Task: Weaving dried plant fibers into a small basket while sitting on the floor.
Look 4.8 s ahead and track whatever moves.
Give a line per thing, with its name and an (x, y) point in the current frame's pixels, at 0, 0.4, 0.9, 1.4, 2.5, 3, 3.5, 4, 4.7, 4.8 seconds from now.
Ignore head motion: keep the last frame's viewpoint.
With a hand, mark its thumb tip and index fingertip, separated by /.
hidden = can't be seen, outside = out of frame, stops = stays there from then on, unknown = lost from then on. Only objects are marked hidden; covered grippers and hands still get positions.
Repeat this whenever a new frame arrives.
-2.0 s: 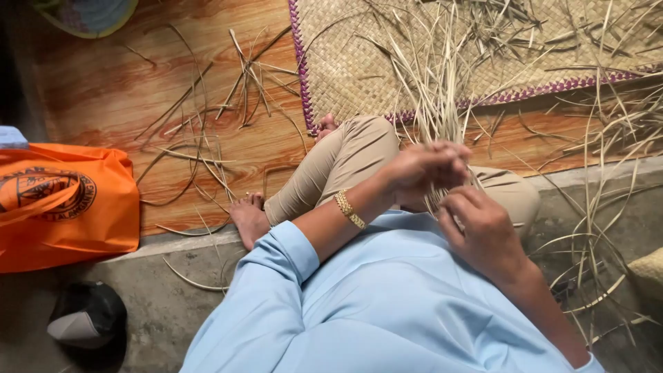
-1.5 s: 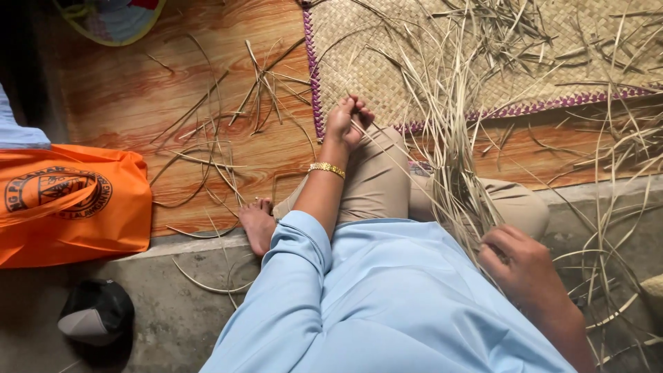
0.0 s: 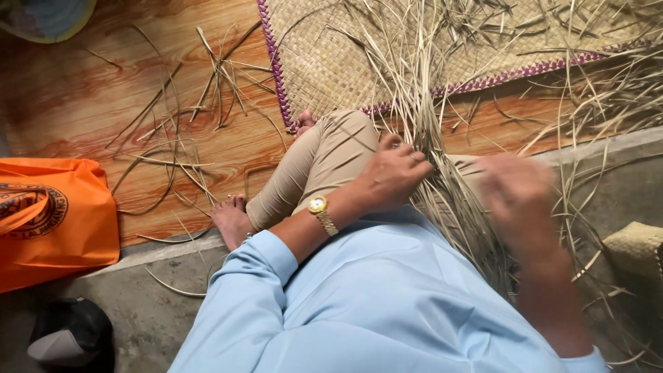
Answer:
single dried fiber strip: (363, 143) (362, 138) (459, 177) (456, 165) (431, 180) (495, 135) (349, 169) (482, 159) (399, 142) (386, 128)
left hand: (427, 170)/(424, 172) (427, 165)/(427, 168) (271, 89)/(272, 101) (440, 162)/(452, 160) (418, 177)/(420, 178) (386, 149)/(385, 153) (431, 184)/(428, 190) (371, 155)/(375, 161) (343, 114)/(340, 115) (317, 100)/(318, 104)
right hand: (482, 173)/(475, 172) (437, 179)/(433, 187) (529, 213)/(521, 210) (466, 173)/(459, 177) (436, 183)/(439, 184) (573, 167)/(579, 150) (436, 186)/(436, 176) (612, 187)/(606, 164) (453, 172)/(456, 175) (454, 158)/(456, 160)

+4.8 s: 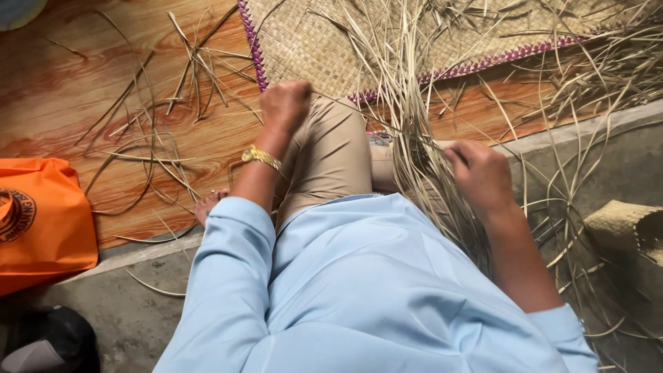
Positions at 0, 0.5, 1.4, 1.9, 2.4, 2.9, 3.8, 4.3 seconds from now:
bundle of dried plant fibers: (414, 143) (414, 143) (408, 140) (424, 143) (453, 165) (467, 166) (491, 174) (492, 183)
single dried fiber strip: (378, 121) (337, 118) (410, 139) hidden hidden hidden hidden hidden
left hand: (307, 92)/(308, 96) (234, 97)/(235, 97) (404, 143)/(403, 138) (414, 150)/(414, 147) (427, 180)/(431, 177) (440, 179)/(440, 169) (443, 191)/(454, 187) (441, 189)/(444, 184)
right hand: (447, 153)/(449, 155) (439, 144)/(442, 143) (423, 145)/(428, 142) (429, 153)/(433, 150) (444, 178)/(449, 175) (447, 177)/(451, 176) (454, 179)/(460, 175) (455, 203)/(461, 205)

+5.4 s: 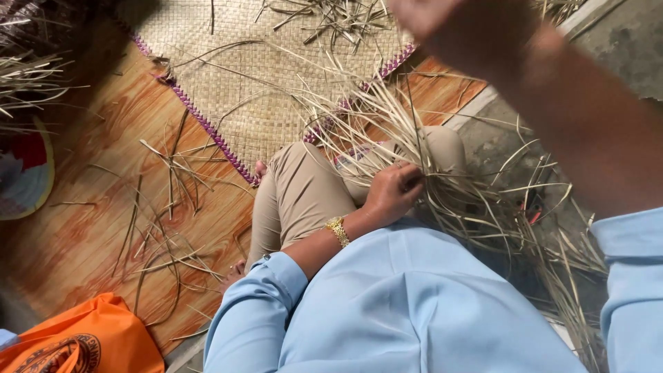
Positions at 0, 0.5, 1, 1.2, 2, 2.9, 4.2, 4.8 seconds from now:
bundle of dried plant fibers: (425, 168) (420, 160) (417, 157) (419, 155) (419, 156) (417, 151) stops
left hand: (420, 184)/(420, 180) (416, 172)/(415, 167) (414, 169)/(414, 165) (418, 174)/(418, 168) (413, 162)/(414, 160) (414, 161)/(413, 157) (405, 158)/(405, 153) (405, 158)/(404, 153)

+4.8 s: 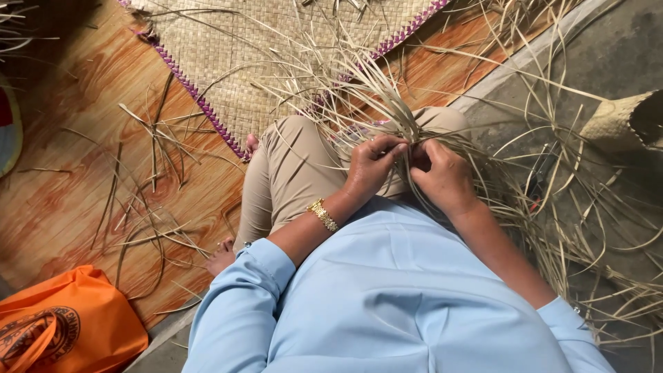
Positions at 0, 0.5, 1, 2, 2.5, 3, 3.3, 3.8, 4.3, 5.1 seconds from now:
bundle of dried plant fibers: (413, 137) (415, 139) (405, 138) (405, 135) (408, 141) (410, 145) (406, 145) (409, 141) (401, 136) (400, 136)
left hand: (404, 146)/(404, 141) (409, 149)/(406, 148) (402, 153)/(398, 152) (407, 158)/(405, 155) (407, 160)/(405, 160) (401, 166)/(403, 159) (404, 158)/(399, 154) (405, 156)/(400, 153) (401, 155)/(401, 152) (396, 147)/(394, 142)
right hand: (414, 169)/(419, 157) (419, 156)/(418, 157) (439, 177)/(435, 181) (407, 145)/(406, 139) (408, 130)/(424, 135) (401, 96)/(403, 95) (403, 124)/(405, 117) (410, 144)/(410, 141) (405, 141)/(410, 142) (418, 152)/(430, 142)

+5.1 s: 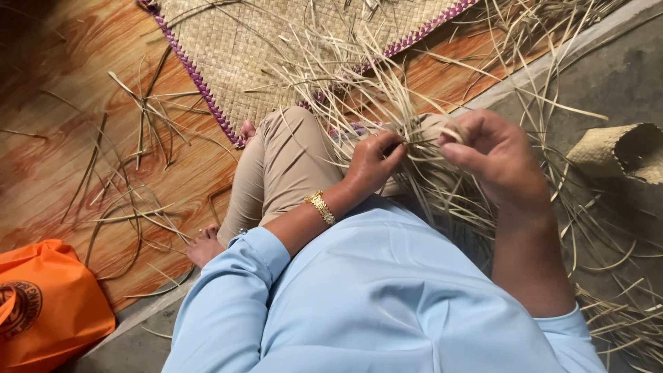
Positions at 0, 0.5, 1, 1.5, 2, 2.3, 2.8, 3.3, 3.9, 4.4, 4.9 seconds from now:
bundle of dried plant fibers: (410, 137) (412, 138) (408, 129) (407, 138) (402, 135) (397, 136) (393, 139) (396, 136) (401, 139) (398, 148) (404, 148)
left hand: (405, 147)/(404, 143) (409, 150)/(407, 147) (413, 155)/(406, 151) (405, 143)/(401, 145) (409, 144)/(399, 149) (407, 147)/(401, 146) (411, 166)/(393, 149) (416, 155)/(400, 156) (407, 139)/(394, 151) (407, 149)/(399, 153) (401, 151)/(401, 145)
right hand: (434, 153)/(447, 145) (418, 166)/(434, 179) (421, 137)/(415, 136) (421, 150)/(422, 143) (415, 148)/(414, 144) (406, 138)/(406, 131) (395, 129)/(396, 126) (398, 132)/(400, 131) (419, 158)/(424, 153) (401, 186)/(402, 180) (572, 101)/(629, 59)

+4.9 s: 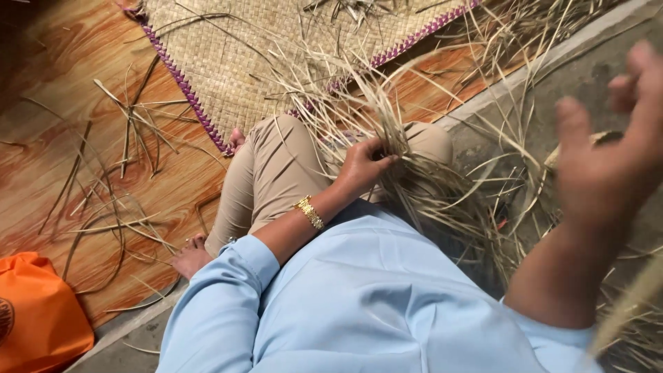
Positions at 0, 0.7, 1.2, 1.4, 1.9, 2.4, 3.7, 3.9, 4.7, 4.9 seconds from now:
bundle of dried plant fibers: (399, 153) (370, 169) (384, 173) (387, 183) (407, 196) (413, 210) (411, 181) stops
single dried fiber strip: hidden hidden hidden hidden hidden hidden (500, 155) (486, 114) (455, 143) (449, 152)
left hand: (395, 158)/(394, 151) (337, 89)/(331, 88) (281, 117)/(259, 132) (371, 194)/(378, 181) (394, 221)/(429, 166) (389, 220)/(402, 199) (453, 218)/(473, 208) (429, 219)/(444, 211) (420, 183)/(432, 164) (409, 154)/(399, 132)
right hand: (556, 110)/(607, 70) (394, 196)/(391, 182) (404, 213)/(417, 184) (411, 227)/(434, 177) (410, 242)/(418, 196) (472, 246)/(472, 231) (506, 175)/(513, 165) (490, 133)/(490, 134) (480, 148)/(478, 144) (466, 169)/(474, 157)

